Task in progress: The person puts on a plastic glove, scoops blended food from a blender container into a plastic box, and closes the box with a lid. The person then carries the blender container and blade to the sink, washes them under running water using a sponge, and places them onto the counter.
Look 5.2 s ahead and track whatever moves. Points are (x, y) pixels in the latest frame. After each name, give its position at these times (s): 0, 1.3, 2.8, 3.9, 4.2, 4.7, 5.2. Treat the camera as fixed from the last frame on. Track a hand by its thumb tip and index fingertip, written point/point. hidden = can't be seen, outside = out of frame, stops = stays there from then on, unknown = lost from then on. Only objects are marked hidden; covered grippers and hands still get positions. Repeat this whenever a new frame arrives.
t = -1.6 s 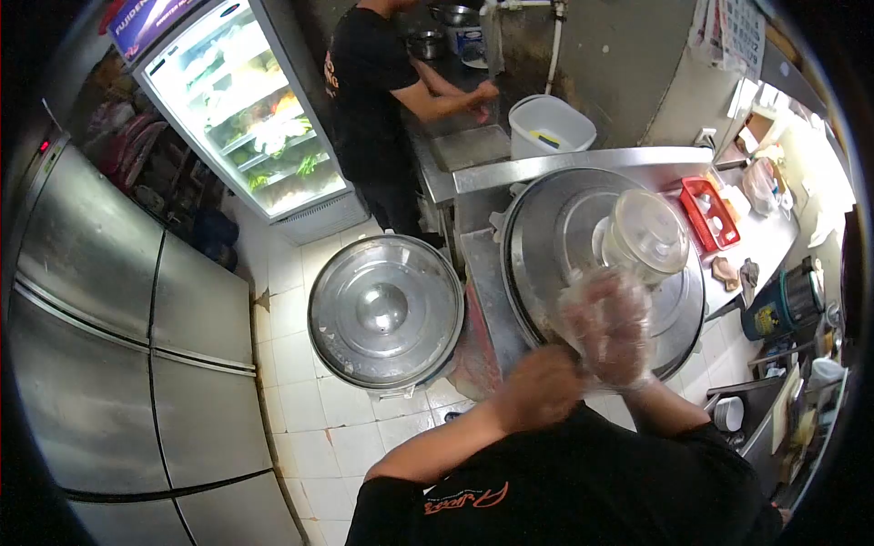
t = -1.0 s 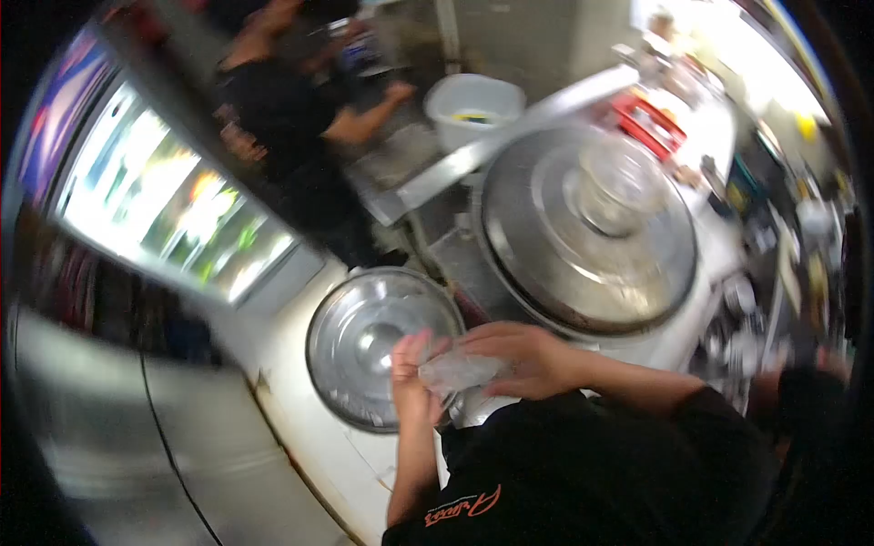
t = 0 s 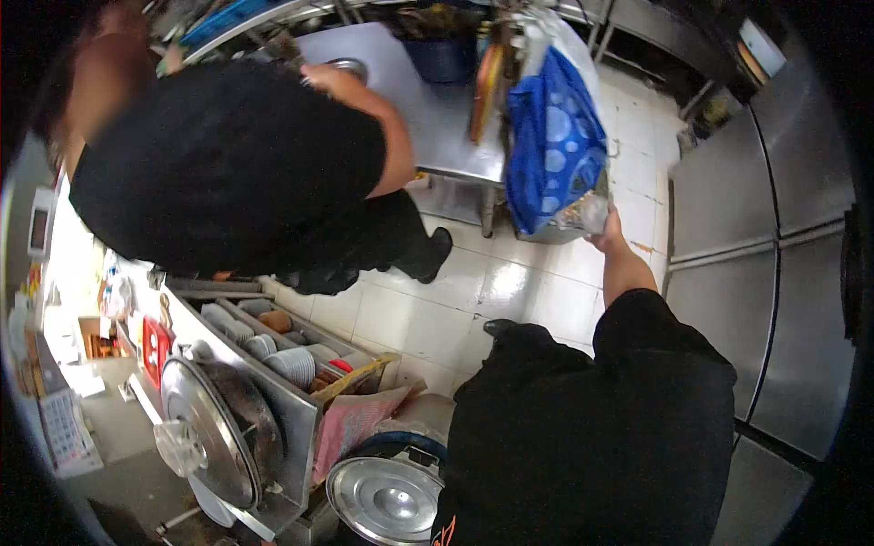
clear blender container: (183, 446) (183, 446) outside outside outside outside outside
round clear blender lid: (171, 449) (171, 449) outside outside outside outside outside

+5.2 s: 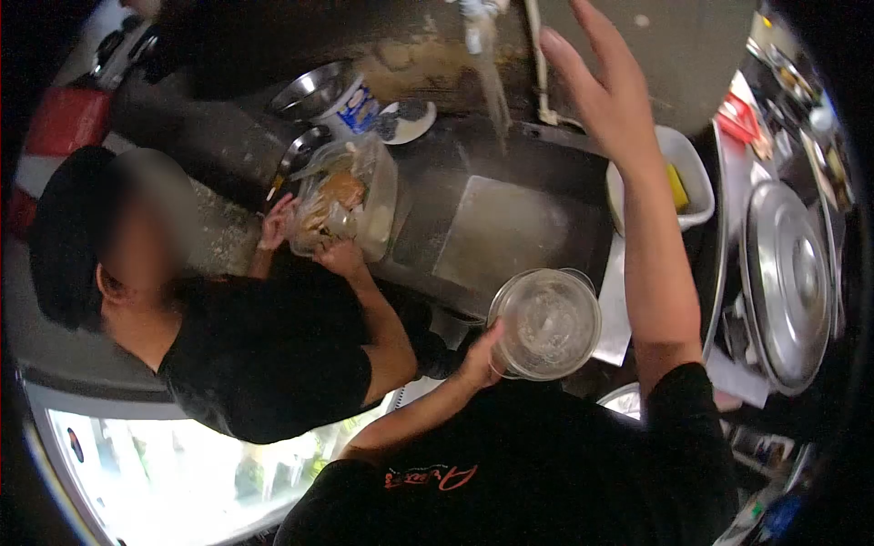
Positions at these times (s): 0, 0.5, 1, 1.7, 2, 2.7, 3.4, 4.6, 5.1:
clear blender container: (542, 326) (471, 241) (436, 200) (402, 146) stops
round clear blender lid: (546, 322) (473, 239) (440, 200) (407, 140) (462, 127) (528, 176) (528, 170) (499, 166) (514, 167)
yellow and green sponge: (675, 187) (675, 187) (675, 187) (675, 187) (675, 187) (665, 191) (653, 195) hidden hidden
left hand: (498, 323)/(512, 311) (444, 268)/(448, 258) (412, 221)/(413, 215) (395, 172)/(393, 170) (402, 178)/(398, 177) (508, 163)/(513, 174) (520, 161)/(526, 162) (486, 160)/(493, 152) (503, 159)/(511, 152)
right hand: (548, 46)/(570, 2) outside/(450, 8) (538, 91)/(526, 90) (419, 129)/(421, 131) (482, 124)/(475, 130) (423, 10)/outside (619, 136)/(615, 147) (491, 151)/(495, 151) (497, 158)/(501, 150)

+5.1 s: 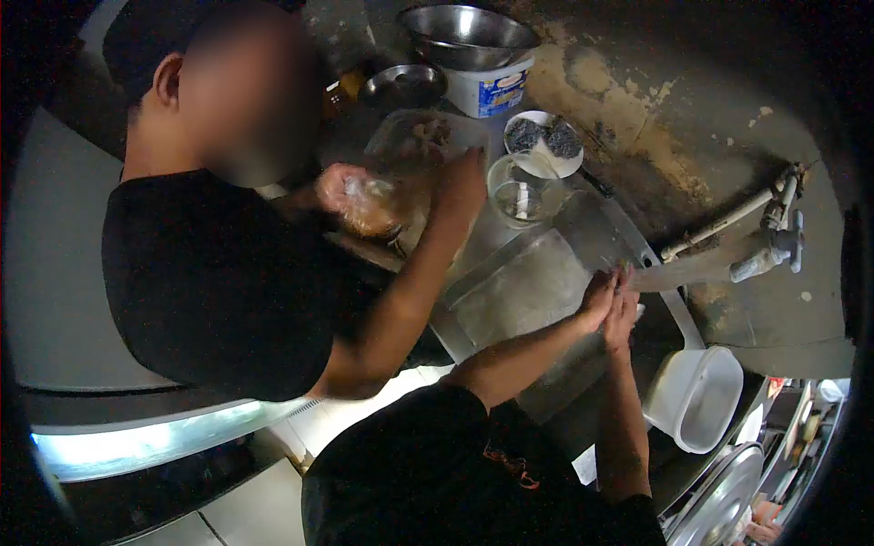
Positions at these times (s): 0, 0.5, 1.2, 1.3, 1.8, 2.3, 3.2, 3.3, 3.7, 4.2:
round clear blender lid: (613, 291) (606, 294) (617, 292) (619, 296) (609, 283) (629, 329) (607, 266) (613, 281) (611, 283) (657, 381)
yellow and green sponge: hidden hidden (633, 314) (622, 304) (595, 291) (703, 375) (694, 399) stops
left hand: (613, 282)/(621, 275) (594, 290)/(609, 284) (621, 273)/(630, 275) (625, 272)/(635, 276) (590, 268)/(602, 280) (628, 281)/(627, 298) (566, 262)/(564, 267) (564, 238)/(560, 238) (572, 205)/(566, 204) (556, 185)/(549, 182)
right hand: (616, 293)/(624, 283) (615, 290)/(621, 272) (624, 305)/(634, 302) (619, 310)/(630, 294) (601, 307)/(609, 288) (706, 369)/(722, 361) (633, 269)/(622, 267) (643, 281)/(628, 276) (615, 291)/(617, 281) (669, 382)/(670, 369)

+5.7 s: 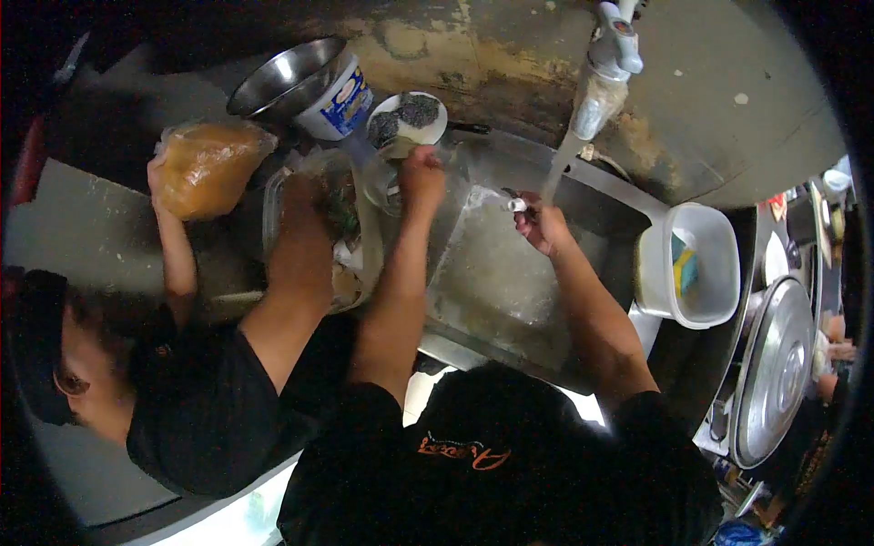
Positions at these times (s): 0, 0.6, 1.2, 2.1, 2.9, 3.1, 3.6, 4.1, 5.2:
blender blade with short white hub: (516, 205) (543, 234) (557, 267) (546, 232) (591, 205) (594, 197) (558, 212) (538, 216) (797, 377)
blender blade with long white shaft: hidden (419, 154) (547, 227) (515, 213) (550, 216) (553, 212) (538, 219) (531, 216) (784, 353)
left hand: (426, 154)/(426, 156) (403, 156)/(400, 153) (545, 210)/(548, 212) (502, 202)/(502, 208) (545, 205)/(541, 211) (552, 205)/(543, 209) (528, 208)/(517, 209) (519, 206)/(515, 197) (451, 199)/(439, 187)
right hand: (526, 197)/(519, 196) (549, 220)/(537, 214) (559, 243)/(553, 236) (555, 201)/(542, 214) (590, 206)/(596, 200) (596, 202)/(597, 197) (558, 215)/(561, 208) (548, 216)/(548, 218) (788, 367)/(786, 363)

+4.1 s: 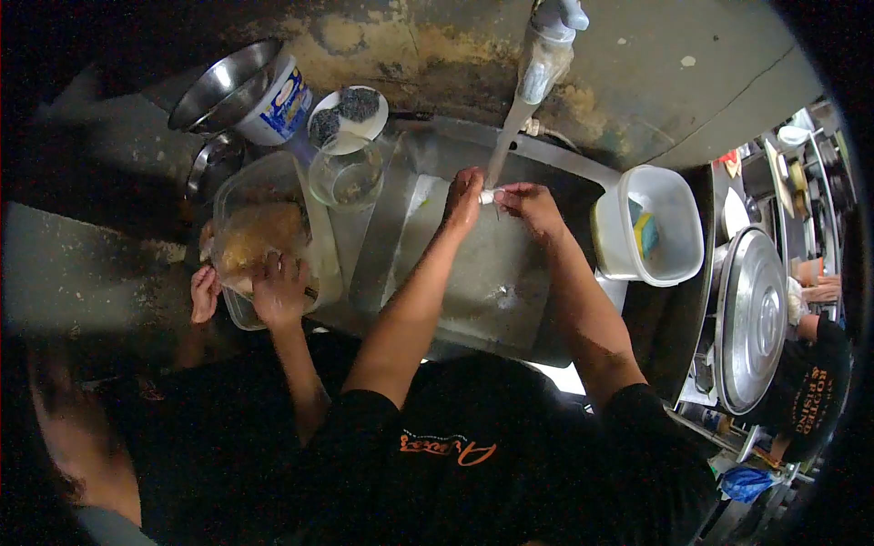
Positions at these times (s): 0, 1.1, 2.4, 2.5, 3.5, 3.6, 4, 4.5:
clear blender container: (347, 173) (342, 165) (501, 210) (497, 198) (505, 215) (499, 205) (494, 189) (493, 191)
blender blade with short white hub: (489, 197) (764, 310) hidden hidden hidden hidden hidden hidden
blender blade with long white shaft: (482, 197) (762, 300) hidden hidden hidden hidden hidden hidden
yellow and green sponge: (645, 236) (645, 236) (525, 190) (475, 188) (528, 209) (502, 201) (459, 198) (481, 217)
left hand: (469, 189)/(463, 180) (399, 189)/(386, 179) (488, 189)/(507, 183) (477, 200)/(499, 191) (465, 200)/(479, 204) (463, 193)/(480, 196) stops
right hand: (499, 194)/(499, 196) (766, 311)/(763, 308) (522, 201)/(526, 175) (464, 204)/(469, 191) (543, 200)/(520, 193) (510, 197)/(493, 195) (452, 207)/(460, 195) (456, 226)/(464, 211)

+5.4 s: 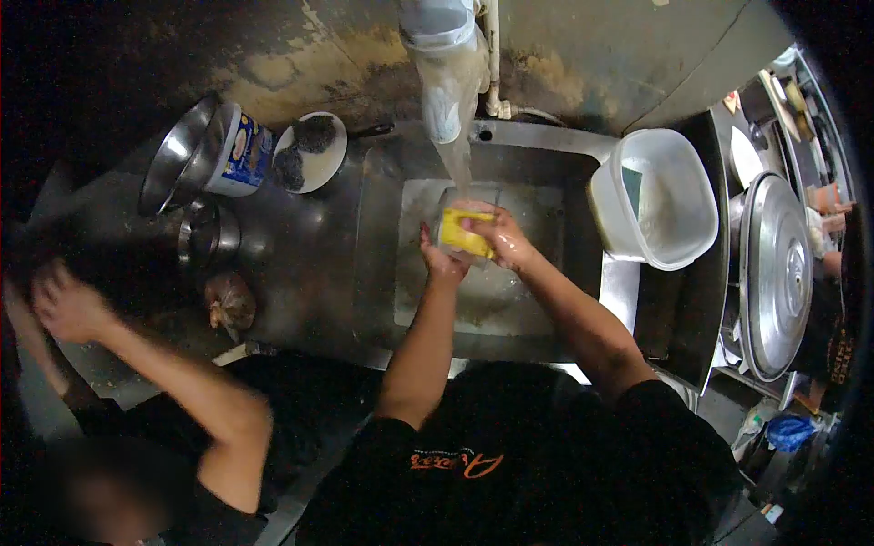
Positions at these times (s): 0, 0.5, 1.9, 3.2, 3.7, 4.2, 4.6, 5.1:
clear blender container: (464, 222) (479, 207) (480, 224) (477, 227) (483, 218) (483, 223) (472, 244) (482, 251)
yellow and green sponge: (467, 232) hidden (495, 224) (486, 224) (458, 247) (475, 256) (500, 245) (638, 197)
left hand: (442, 209)/(463, 204) (448, 211)/(469, 206) (433, 208)/(451, 197) (457, 226)/(466, 237) (434, 218)/(448, 220) (413, 228)/(428, 234) (427, 225)/(443, 232) (433, 247)/(456, 249)
right hand: (467, 222)/(459, 210) (512, 203)/(515, 194) (507, 214)/(488, 201) (485, 206)/(479, 209) (448, 244)/(463, 231) (463, 271)/(464, 250) (507, 212)/(489, 226) (647, 178)/(644, 180)

